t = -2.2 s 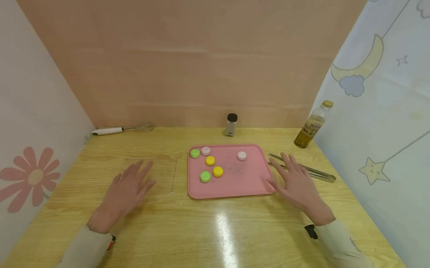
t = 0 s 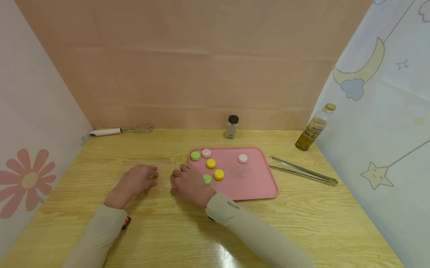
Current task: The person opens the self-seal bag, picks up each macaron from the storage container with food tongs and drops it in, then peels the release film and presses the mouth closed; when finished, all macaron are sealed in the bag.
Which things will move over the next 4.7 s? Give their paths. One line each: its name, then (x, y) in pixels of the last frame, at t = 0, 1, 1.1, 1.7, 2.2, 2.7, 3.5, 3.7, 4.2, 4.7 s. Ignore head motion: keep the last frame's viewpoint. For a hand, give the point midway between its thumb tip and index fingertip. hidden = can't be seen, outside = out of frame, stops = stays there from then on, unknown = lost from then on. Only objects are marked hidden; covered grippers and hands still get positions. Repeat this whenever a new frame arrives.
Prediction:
left hand: (159, 182) (149, 173) stops
right hand: (174, 188) (173, 188) (174, 188) (179, 184) (222, 184) (273, 194) (340, 199) (344, 195) (341, 189) (333, 182)

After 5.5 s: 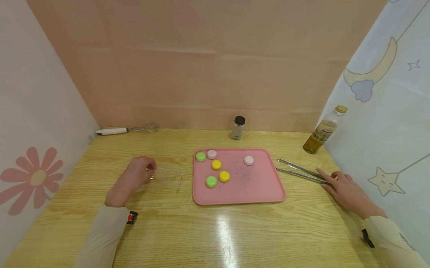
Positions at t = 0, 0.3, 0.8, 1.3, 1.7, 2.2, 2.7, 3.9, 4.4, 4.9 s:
metal food tongs: (310, 174) (308, 174) (309, 172) (309, 172) (306, 174) (294, 180) (285, 177) (273, 172) (273, 172) (259, 176)
pale pink macaron: (249, 160) (249, 160) (249, 160) (249, 160) (249, 160) (249, 160) (249, 160) (248, 160) (246, 161) (229, 164)
right hand: (326, 178) (324, 180) (326, 181) (327, 183) (325, 185) (313, 191) (301, 187) (289, 180) (289, 181) (275, 183)

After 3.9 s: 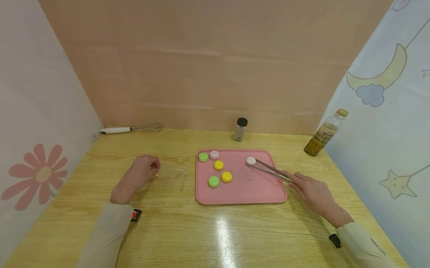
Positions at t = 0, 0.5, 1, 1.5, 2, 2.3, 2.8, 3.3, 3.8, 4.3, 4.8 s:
metal food tongs: (275, 173) (275, 173) (262, 176) (233, 178) (217, 180) (212, 180) (202, 180) (191, 179) (185, 179) (180, 178) (178, 178)
pale pink macaron: (251, 161) (249, 161) (232, 165) (204, 171) (189, 175) (184, 176) (175, 176) (164, 178) (158, 179) hidden hidden
right hand: (291, 181) (291, 182) (277, 184) (248, 184) (232, 186) (227, 186) (218, 184) (209, 181) (200, 181) (194, 179) (190, 181)

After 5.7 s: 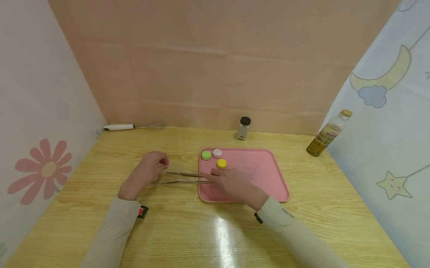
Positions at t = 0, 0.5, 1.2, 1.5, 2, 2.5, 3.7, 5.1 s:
metal food tongs: (195, 179) (211, 179) (236, 180) (248, 182) (264, 187) (267, 191) (255, 185) (226, 179)
yellow macaron: (230, 174) (230, 174) (230, 174) (230, 174) (230, 174) (230, 174) (228, 175) (196, 172)
right hand: (213, 179) (226, 183) (251, 186) (265, 190) (284, 197) (287, 202) (272, 195) (241, 187)

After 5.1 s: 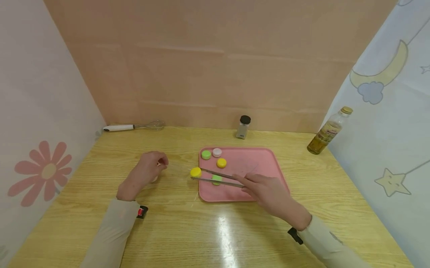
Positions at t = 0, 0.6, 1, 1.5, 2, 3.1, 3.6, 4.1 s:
metal food tongs: (226, 179) (216, 179) (215, 178) (207, 177) (201, 176) (185, 170) stops
yellow macaron: (196, 172) (188, 174) (188, 174) (180, 173) (175, 172) (158, 163) hidden hidden
right hand: (241, 186) (231, 185) (231, 184) (221, 183) (219, 180) (199, 176) (194, 174) (194, 175)

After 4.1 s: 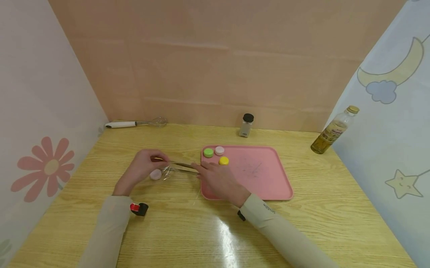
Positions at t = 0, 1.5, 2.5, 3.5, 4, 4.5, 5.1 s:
metal food tongs: (185, 167) (223, 177) (261, 191) (248, 189) (247, 188) (232, 184) (224, 187)
green macaron: (218, 178) (218, 178) (218, 178) (218, 177) (218, 175) (202, 173) (193, 177)
right hand: (196, 173) (238, 186) (281, 203) (265, 199) (263, 197) (249, 193) (240, 194)

